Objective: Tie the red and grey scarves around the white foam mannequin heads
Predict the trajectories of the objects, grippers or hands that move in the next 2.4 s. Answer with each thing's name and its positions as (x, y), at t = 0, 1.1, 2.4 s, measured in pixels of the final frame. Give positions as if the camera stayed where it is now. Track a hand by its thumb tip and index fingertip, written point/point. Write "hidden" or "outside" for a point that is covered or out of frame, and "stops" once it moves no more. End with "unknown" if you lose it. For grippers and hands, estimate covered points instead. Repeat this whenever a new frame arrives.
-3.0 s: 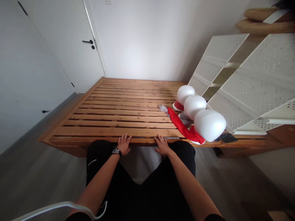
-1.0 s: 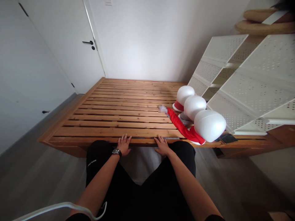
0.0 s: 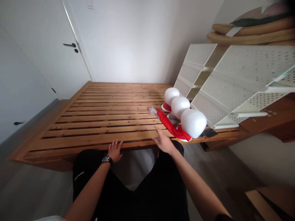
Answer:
white foam mannequin head: (193, 124) (193, 117) (137, 117)
right hand: (154, 137)/(155, 125) (190, 123)/(209, 109) (132, 114)/(146, 106)

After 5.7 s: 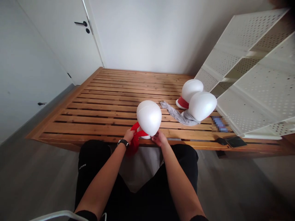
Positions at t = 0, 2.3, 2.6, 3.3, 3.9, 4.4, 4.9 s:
white foam mannequin head: (149, 118) (149, 118) (149, 118) (149, 118) (146, 124) (122, 108) (102, 95)
bright red scarf: (136, 137) (168, 127) (139, 118) (146, 104) (149, 105) stops
left hand: (138, 131)/(135, 132) (120, 119)/(118, 119) (116, 114)/(115, 112) (126, 110)/(122, 109) (152, 147)/(146, 135) unknown
right hand: (157, 127)/(155, 132) (168, 121)/(172, 123) (170, 124)/(174, 124) (160, 111)/(162, 105) (149, 136)/(149, 128) (141, 143)/(138, 135) (142, 138)/(140, 132)

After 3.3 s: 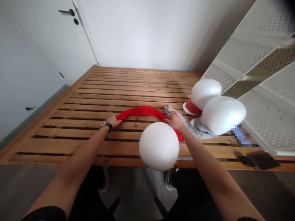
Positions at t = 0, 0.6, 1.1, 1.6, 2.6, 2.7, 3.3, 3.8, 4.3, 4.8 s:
white foam mannequin head: (159, 146) (148, 155) (112, 130) (83, 109) (103, 90) stops
white foam mannequin head: (221, 117) (221, 117) (221, 117) (221, 117) (221, 117) (221, 117) (221, 117) (221, 117) (221, 118) (280, 123)
grey scarf: (194, 128) (194, 128) (194, 128) (194, 128) (194, 128) (194, 128) (194, 128) (194, 128) (191, 126) (219, 144)
left hand: (122, 120)/(118, 118) (157, 175)/(148, 155) unknown
right hand: (166, 121)/(167, 113) (153, 161)/(152, 147) (141, 170)/(137, 159) (143, 161)/(140, 152) (141, 163)/(135, 149) (141, 163)/(135, 151) (169, 154)/(169, 144) (209, 133)/(224, 132) (215, 133)/(215, 132) (242, 143)/(240, 138)

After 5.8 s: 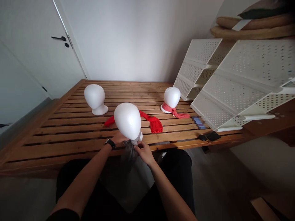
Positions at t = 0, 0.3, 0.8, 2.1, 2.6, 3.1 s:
left hand: (130, 138)/(130, 134) (130, 138)/(131, 134) (129, 145)/(128, 144) (128, 141)/(129, 142) (127, 141)/(129, 143) (130, 145)/(131, 144)
right hand: (135, 146)/(136, 146) (135, 142)/(135, 145) (134, 142)/(134, 145) (140, 138)/(142, 141) (147, 140)/(147, 142) (135, 146)/(138, 150)

